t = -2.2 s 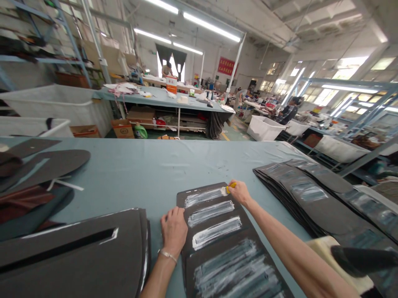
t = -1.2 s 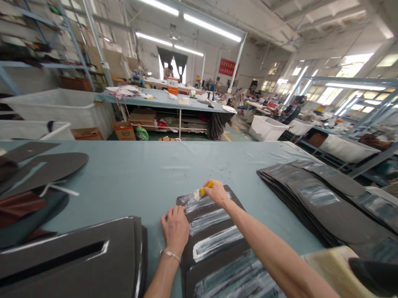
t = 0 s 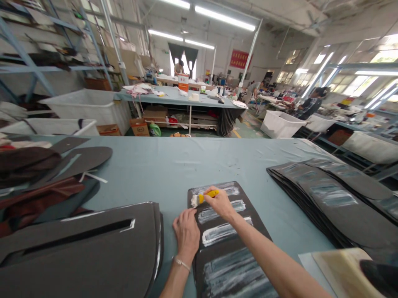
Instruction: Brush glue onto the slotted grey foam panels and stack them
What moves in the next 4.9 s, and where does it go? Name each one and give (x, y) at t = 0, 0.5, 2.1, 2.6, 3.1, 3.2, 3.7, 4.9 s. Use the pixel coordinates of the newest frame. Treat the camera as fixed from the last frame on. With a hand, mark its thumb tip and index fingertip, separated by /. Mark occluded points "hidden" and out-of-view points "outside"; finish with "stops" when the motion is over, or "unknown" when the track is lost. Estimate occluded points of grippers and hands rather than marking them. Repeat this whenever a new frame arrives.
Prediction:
yellow-handled glue brush: (205, 197) (212, 189) (331, 257) outside outside outside (252, 254) (265, 231)
left hand: (193, 217)/(198, 210) (196, 217)/(199, 212) (196, 222)/(193, 221) unknown
right hand: (210, 195)/(207, 194) (208, 193)/(205, 193) (336, 256)/(330, 256) outside outside outside (256, 255)/(252, 253) (269, 233)/(265, 232)

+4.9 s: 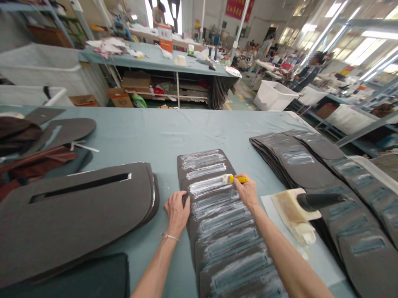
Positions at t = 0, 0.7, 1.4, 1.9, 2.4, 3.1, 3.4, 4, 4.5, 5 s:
yellow-handled glue brush: (235, 179) (242, 181) (222, 194) (256, 201) (255, 202) (221, 234) (268, 220) (258, 225) (282, 233) (281, 255)
left hand: (188, 201)/(187, 195) (190, 211)/(193, 205) (189, 222)/(192, 215) (194, 230)/(195, 225) (194, 226)/(194, 220) (194, 238)/(194, 229) (199, 254)/(201, 246) (195, 255)/(198, 245) (200, 278)/(206, 265) outside/(210, 294)
right hand: (237, 179)/(235, 180) (244, 181)/(242, 182) (219, 196)/(216, 196) (253, 200)/(251, 201) (255, 201)/(252, 202) (230, 234)/(226, 232) (264, 221)/(261, 221) (255, 229)/(250, 229) (277, 232)/(273, 233) (279, 257)/(274, 256)

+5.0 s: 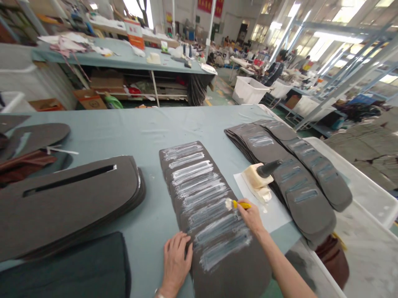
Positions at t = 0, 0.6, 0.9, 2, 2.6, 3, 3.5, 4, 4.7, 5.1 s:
yellow-handled glue brush: (238, 204) (228, 185) (182, 173) (177, 151) (176, 156) (205, 148) (205, 148) (202, 149) (196, 141) (194, 143)
left hand: (189, 246)/(190, 240) (172, 207)/(172, 203) (173, 186)/(173, 180) (165, 171)/(168, 166) (165, 170)/(168, 167) (165, 171)/(168, 167) (163, 169)/(165, 164) (165, 169)/(166, 165) (163, 164)/(165, 161) (163, 163)/(165, 161)
right hand: (236, 206)/(235, 207) (226, 184)/(226, 185) (186, 172)/(185, 172) (173, 154)/(172, 155) (180, 154)/(179, 154) (206, 147)/(206, 148) (205, 147)/(205, 148) (202, 148)/(202, 149) (193, 142)/(193, 143) (194, 143)/(193, 143)

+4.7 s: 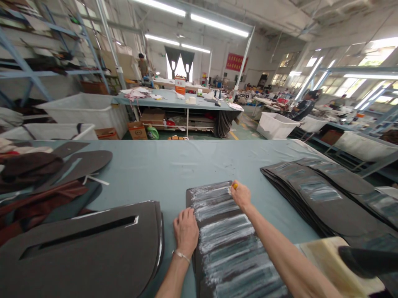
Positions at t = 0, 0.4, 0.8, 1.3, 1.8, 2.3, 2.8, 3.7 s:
yellow-handled glue brush: (234, 186) (232, 189) (202, 185) (255, 189) outside outside (264, 252) outside
long fanned bunch of grey foam panels: (241, 277) (241, 277) (241, 277) (241, 277) (241, 277) (241, 277) (241, 277) outside
left hand: (193, 217)/(195, 210) (193, 216)/(195, 210) (193, 207)/(195, 202) (189, 212)/(187, 204) outside outside outside/(215, 286) outside
right hand: (231, 187)/(230, 188) (232, 189)/(230, 189) (207, 184)/(205, 183) (254, 191)/(253, 191) outside outside (267, 255)/(261, 251) outside

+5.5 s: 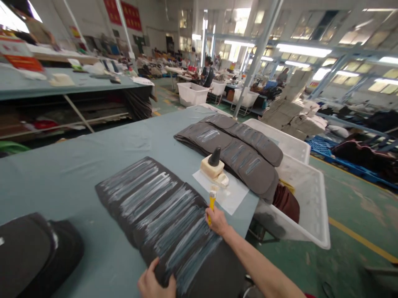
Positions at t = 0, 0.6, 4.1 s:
yellow-handled glue brush: (212, 205) (284, 174) (238, 112)
long fanned bunch of grey foam panels: (190, 244) (264, 190) (272, 127)
short fanned bunch of grey foam panels: (140, 192) (140, 192) (219, 148)
left hand: (170, 269)/(160, 257) (248, 206)/(243, 190) (214, 145)/(203, 130)
right hand: (209, 216)/(207, 216) (278, 179)/(275, 179) (236, 125)/(232, 120)

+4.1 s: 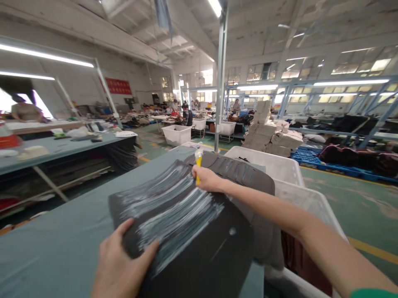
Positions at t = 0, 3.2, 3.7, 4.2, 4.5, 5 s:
short fanned bunch of grey foam panels: (180, 223) hidden hidden outside stops

